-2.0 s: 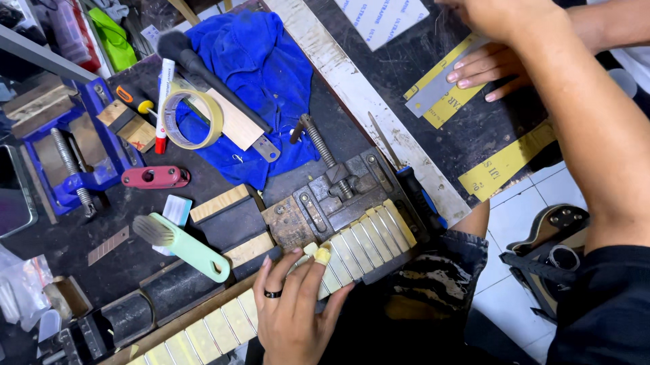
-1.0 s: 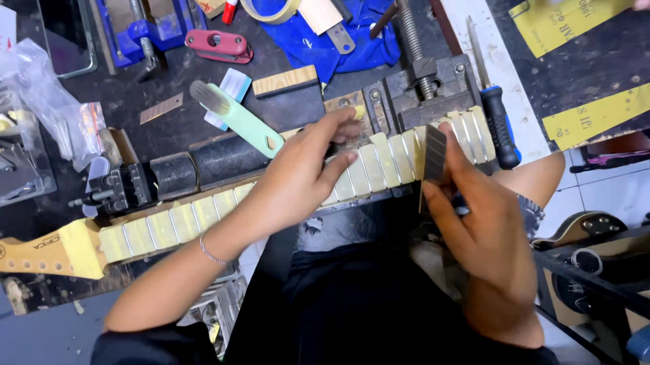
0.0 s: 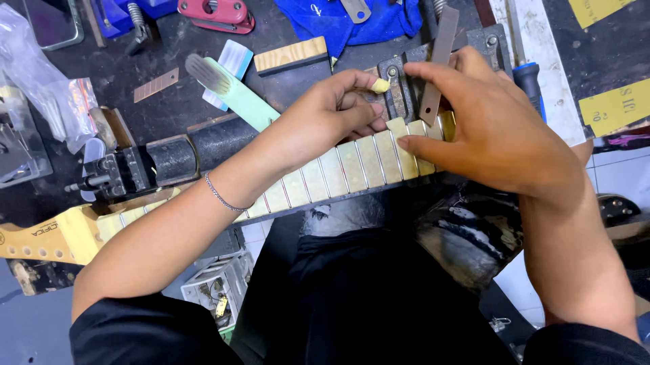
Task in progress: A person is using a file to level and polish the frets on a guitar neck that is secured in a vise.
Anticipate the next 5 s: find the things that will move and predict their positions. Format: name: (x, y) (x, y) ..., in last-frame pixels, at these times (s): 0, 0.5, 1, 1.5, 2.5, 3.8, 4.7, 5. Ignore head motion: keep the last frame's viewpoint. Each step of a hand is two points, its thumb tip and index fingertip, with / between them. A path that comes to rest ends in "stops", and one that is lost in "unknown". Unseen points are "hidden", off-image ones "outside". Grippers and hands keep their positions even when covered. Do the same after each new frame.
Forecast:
long steel snap-off blade: (439, 65) (434, 69) (439, 60) (443, 161) (421, 169) (420, 180) (451, 178) (439, 182)
left hand: (380, 107)/(383, 89) (378, 110)/(383, 97) (386, 108)/(389, 97) (389, 119)/(389, 91) (385, 118)/(388, 89) (387, 118)/(389, 92) (393, 112)/(395, 85) (397, 111)/(398, 80)
right hand: (402, 143)/(404, 65) (401, 142)/(402, 75) (398, 117)/(413, 50) (444, 195)/(465, 137) (433, 198)/(433, 151) (440, 216)/(434, 165) (457, 228)/(470, 159) (447, 225)/(457, 163)

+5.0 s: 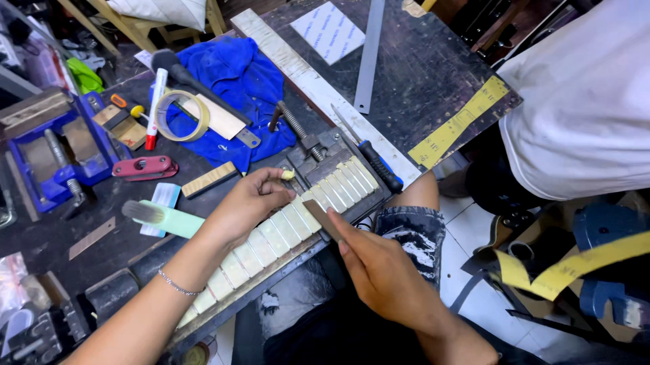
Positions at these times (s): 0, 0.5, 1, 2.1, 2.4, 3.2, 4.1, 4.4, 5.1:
right hand: (342, 248)/(330, 207) (349, 241)/(337, 206) (347, 236)/(336, 204) (334, 238)/(322, 207) (333, 238)/(320, 207) (334, 234)/(323, 204) (338, 237)/(325, 207) (329, 241)/(320, 211) (332, 237)/(324, 210)

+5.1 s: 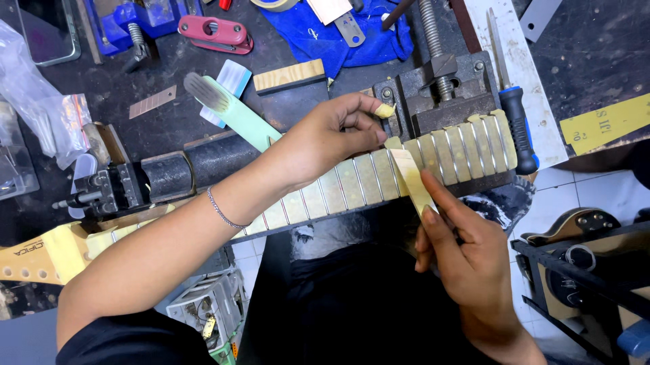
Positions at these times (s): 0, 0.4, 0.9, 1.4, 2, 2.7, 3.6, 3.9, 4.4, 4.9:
long steel snap-off blade: (415, 188) (420, 188) (409, 191) (403, 190) (421, 185) (440, 191) (453, 191) (460, 171) (490, 143) outside
left hand: (382, 137)/(385, 115) (385, 137)/(387, 118) (384, 139)/(385, 114) (374, 125)/(374, 101) (380, 148)/(393, 111) (366, 109)/(361, 90) (383, 139)/(391, 70) (376, 137)/(387, 78) (372, 148)/(383, 101) (376, 156)/(391, 105)
right hand: (428, 214)/(428, 173) (434, 214)/(434, 170) (422, 221)/(418, 177) (415, 218)/(419, 171) (431, 214)/(433, 168) (449, 221)/(457, 173) (458, 224)/(472, 177) (459, 198)/(475, 156) (485, 182)/(521, 125) outside/(499, 9)

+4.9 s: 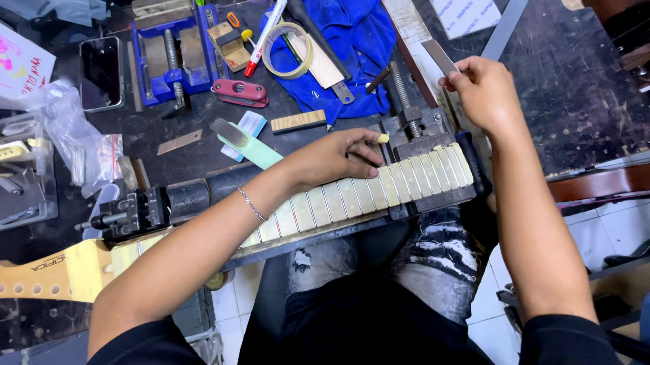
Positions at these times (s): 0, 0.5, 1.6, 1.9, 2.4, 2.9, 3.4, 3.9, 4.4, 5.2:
right hand: (456, 71)/(450, 80) (450, 63)/(443, 60) (461, 117)/(450, 104) (467, 120)/(454, 106) (460, 122)/(450, 106) (425, 139)/(421, 108) (419, 142)/(417, 107) (416, 144)/(416, 112) (417, 145)/(417, 111) (422, 146)/(422, 113)

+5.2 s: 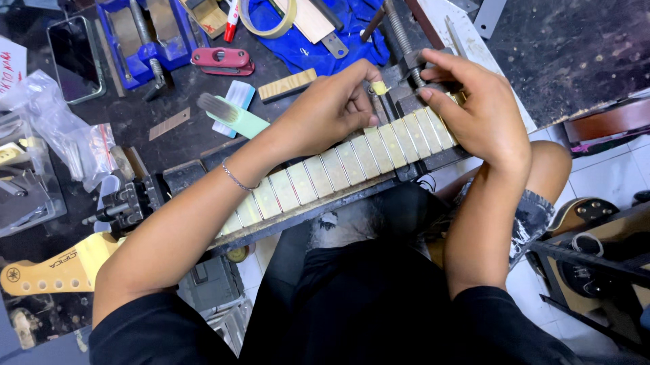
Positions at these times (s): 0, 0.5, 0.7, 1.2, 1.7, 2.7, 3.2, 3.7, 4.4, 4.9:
short strip of masking tape: (379, 150) (391, 151) (399, 152) (419, 195) (396, 153) (383, 146) stops
left hand: (378, 121)/(376, 93) (377, 131)/(375, 91) (386, 133)/(382, 91) (411, 200)/(429, 166) (383, 128)/(381, 100) (374, 122)/(367, 102) stops
right hand: (426, 93)/(424, 53) (488, 100)/(483, 79) (480, 120)/(471, 101) (404, 196)/(403, 188) (396, 177)/(391, 181) (390, 170)/(385, 176) stops

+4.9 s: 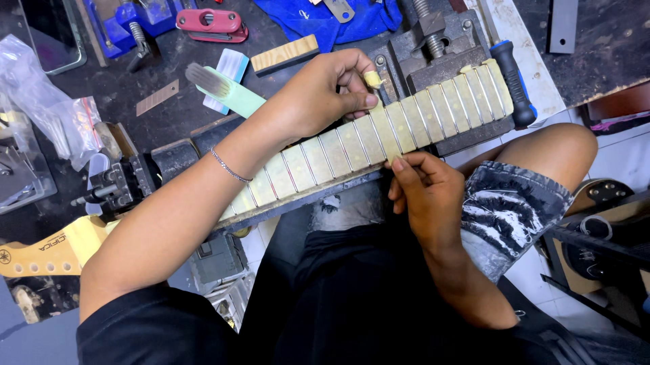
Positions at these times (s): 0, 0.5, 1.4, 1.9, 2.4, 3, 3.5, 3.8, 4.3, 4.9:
short strip of masking tape: (385, 133) (386, 133) (383, 137) (388, 137) (421, 134) (421, 134) hidden hidden hidden hidden
left hand: (376, 102)/(371, 82) (376, 101)/(374, 84) (382, 106)/(382, 91) (378, 105)/(383, 60) (399, 155)/(400, 78) (405, 159)/(406, 75) (408, 162)/(399, 81) (410, 163)/(404, 67) (411, 158)/(401, 78) (410, 156)/(404, 78)
right hand: (396, 159)/(388, 166) (396, 159)/(389, 166) (397, 159)/(390, 167) (395, 157)/(386, 163) (406, 165)/(390, 171) (416, 190)/(401, 189) (467, 188)/(447, 183) (463, 189)/(442, 185) (461, 179)/(442, 175) (498, 141)/(474, 141)

